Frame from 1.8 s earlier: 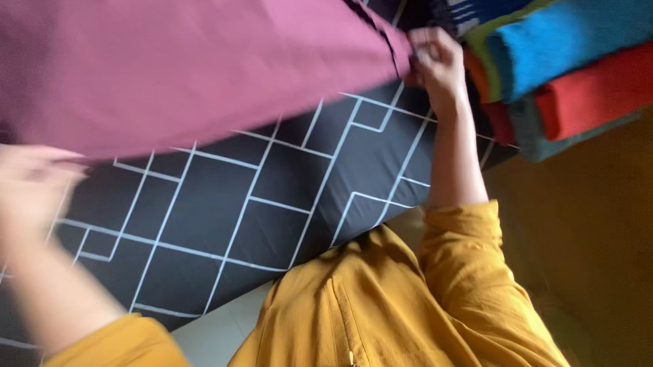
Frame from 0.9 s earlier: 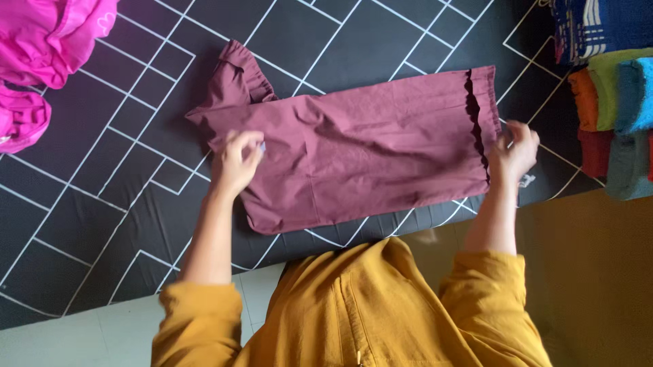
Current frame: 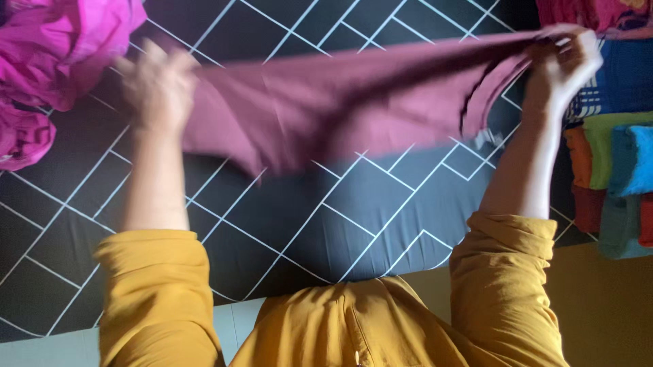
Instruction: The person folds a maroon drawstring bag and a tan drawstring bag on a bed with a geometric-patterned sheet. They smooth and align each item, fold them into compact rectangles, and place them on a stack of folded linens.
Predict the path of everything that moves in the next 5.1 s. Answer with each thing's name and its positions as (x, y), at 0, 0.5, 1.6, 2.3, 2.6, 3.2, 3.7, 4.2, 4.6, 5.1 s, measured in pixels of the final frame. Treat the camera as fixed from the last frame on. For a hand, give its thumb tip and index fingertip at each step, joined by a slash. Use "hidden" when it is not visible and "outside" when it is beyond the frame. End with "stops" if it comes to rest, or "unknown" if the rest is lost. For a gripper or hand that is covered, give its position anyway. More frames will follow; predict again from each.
maroon drawstring bag: (337, 102) (356, 112) (305, 164) (309, 159) (301, 160) (249, 162) (256, 162) (256, 162) (256, 162) (283, 151)
left hand: (183, 79)/(186, 66) (211, 162)/(209, 155) (124, 168)/(107, 145) (156, 181)/(146, 173) (147, 199)/(142, 198) (61, 248)/(68, 254) (112, 215)/(86, 195) (221, 229)/(221, 220) (251, 226)/(257, 220) (286, 194)/(286, 192)
right hand: (539, 51)/(548, 37) (530, 181)/(534, 172) (329, 127)/(324, 101) (128, 86)/(119, 78) (121, 61)/(114, 57) (67, 119)/(65, 118) (123, 158)/(112, 138) (402, 179)/(409, 165) (462, 185)/(479, 187) (466, 186)/(472, 184)

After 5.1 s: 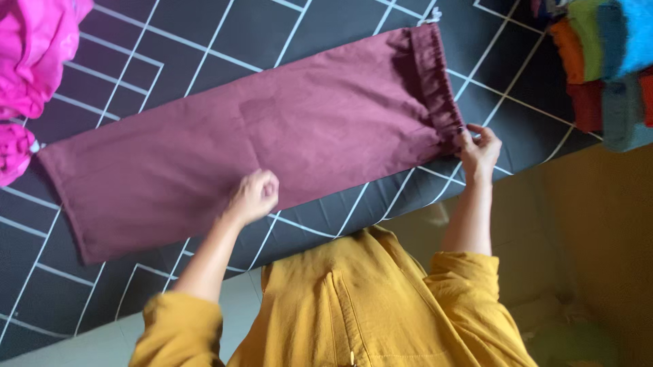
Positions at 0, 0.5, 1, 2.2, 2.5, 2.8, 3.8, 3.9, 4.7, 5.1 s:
maroon drawstring bag: (260, 143) (263, 137) (267, 143) (183, 196) (158, 213) (157, 218) (163, 205) (146, 211) (163, 147) (237, 90)
left hand: (274, 186)/(273, 185) (424, 39)/(431, 22) (415, 40)/(417, 31) (92, 193)/(105, 178) (87, 214)/(73, 190) (67, 231)/(55, 205) (97, 272)/(62, 267) (99, 270)/(67, 266) outside (154, 190)/(153, 199)
right hand: (461, 131)/(466, 128) (470, 138)/(474, 135) (465, 154)/(465, 152) (101, 281)/(90, 265) (84, 306)/(71, 291) (58, 319)/(46, 303) (166, 231)/(160, 227) (213, 200)/(223, 200) (298, 60)/(288, 51) (390, 99)/(390, 91)

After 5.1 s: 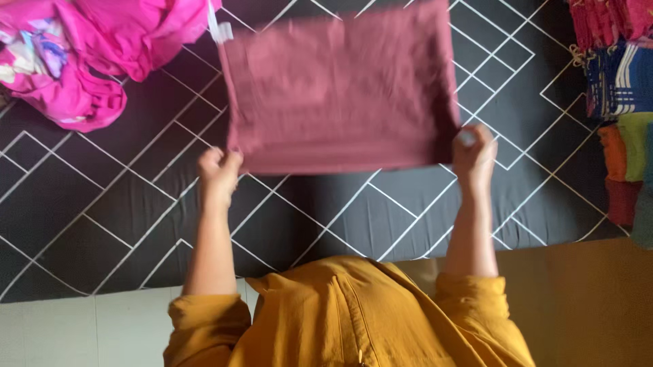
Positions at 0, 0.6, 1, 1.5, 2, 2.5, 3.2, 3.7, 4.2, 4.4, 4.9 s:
maroon drawstring bag: (342, 94) (344, 138) (344, 138) (344, 138) (344, 138) (342, 143) (293, 147) (289, 157) (296, 159) (294, 159) (293, 153)
left hand: (237, 154)/(232, 161) (326, 179)/(318, 153) (299, 156)/(295, 130) (322, 136)/(316, 106) (331, 118)/(324, 90) (343, 121)/(335, 94) (259, 185)/(275, 174) (252, 186)/(269, 180) (276, 198)/(277, 187) (272, 201)/(269, 193) (281, 153)/(268, 125)
right hand: (461, 137)/(463, 130) (377, 166)/(379, 146) (407, 120)/(426, 100) (412, 83)/(430, 60) (450, 101)/(473, 86) (419, 150)/(424, 142) (276, 158)/(276, 119) (263, 157)/(265, 134) (254, 98)/(247, 93) (254, 99)/(249, 87) (289, 138)/(286, 110)

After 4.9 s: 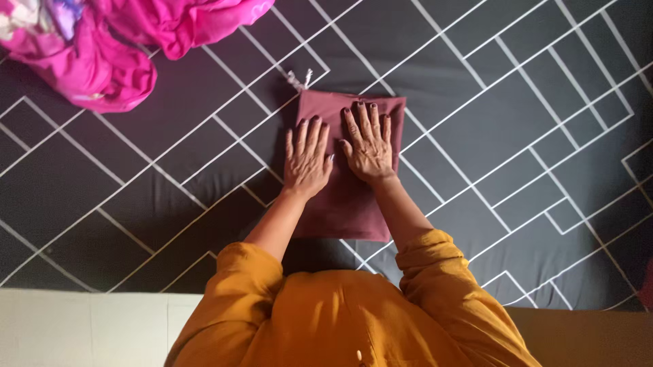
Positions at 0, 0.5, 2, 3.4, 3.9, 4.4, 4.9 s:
maroon drawstring bag: (345, 168) (345, 168) (375, 144) (376, 144) (369, 146) (370, 134) (364, 121)
left hand: (332, 157)/(325, 124) (339, 187)/(332, 156) (321, 194)/(329, 193) (323, 176)/(344, 160) (332, 138)/(345, 144) (329, 137)/(332, 132) (316, 116)/(315, 111)
right hand: (343, 141)/(348, 109) (351, 193)/(360, 162) (439, 204)/(421, 195) (410, 186)/(414, 170) (371, 201)/(367, 198) (406, 112)/(412, 122) (417, 111)/(412, 114)

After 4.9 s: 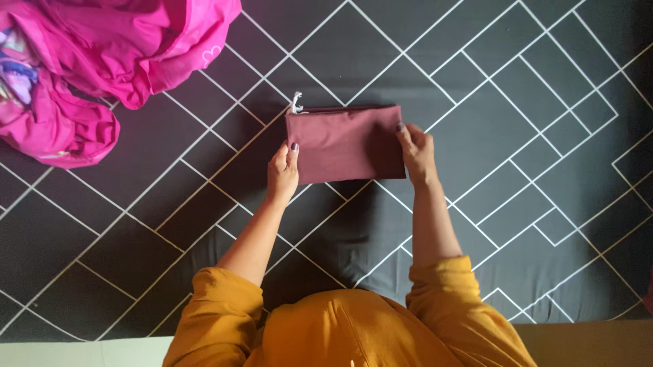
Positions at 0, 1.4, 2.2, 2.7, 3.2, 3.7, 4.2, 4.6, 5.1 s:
maroon drawstring bag: (345, 144) (348, 148) (394, 199) (487, 274) (598, 254) (600, 186) (626, 177) stops
left hand: (296, 145)/(295, 139) (313, 141)/(300, 112) (370, 226)/(368, 211) (458, 250)/(462, 252) (586, 242)/(590, 207) (581, 194)/(560, 183) (602, 174)/(582, 152) (560, 207)/(551, 182) (357, 202)/(330, 185)
right hand: (397, 129)/(393, 133) (393, 143)/(412, 122) (407, 220)/(407, 214) (519, 312)/(523, 280) (633, 302)/(646, 273) (632, 231)/(635, 229) outside (616, 227)/outside (506, 204)/(531, 185)

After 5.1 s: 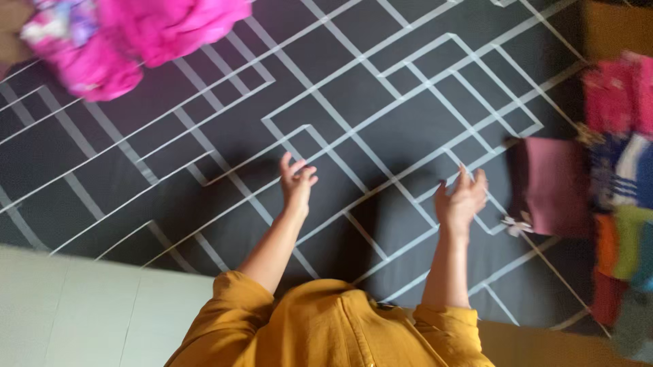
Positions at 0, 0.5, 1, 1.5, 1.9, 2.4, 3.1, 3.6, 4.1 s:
tan drawstring bag: hidden (34, 26) (34, 26) (36, 39) (70, 97) (208, 136) (227, 175) (221, 178) (221, 178)
large maroon cloth: hidden outside outside outside outside outside outside (101, 138) (87, 75)
large tan cloth: hidden hidden hidden hidden hidden outside outside (164, 40) (293, 37)
left hand: (310, 170)/(291, 154) (143, 166)/(123, 160) (82, 151)/(55, 140) (93, 155)/(66, 144) (51, 147)/(33, 140) (167, 102)/(164, 93) (191, 161)/(179, 155) (167, 114)/(139, 104) (40, 90)/(12, 80)
right hand: (442, 185)/(461, 166) (229, 168)/(219, 140) (115, 114)/(82, 86) (83, 83)/(70, 74) (192, 159)/(186, 163) (336, 185)/(334, 177) (269, 121)/(264, 117) (217, 58)/(220, 48) (363, 86)/(366, 81)

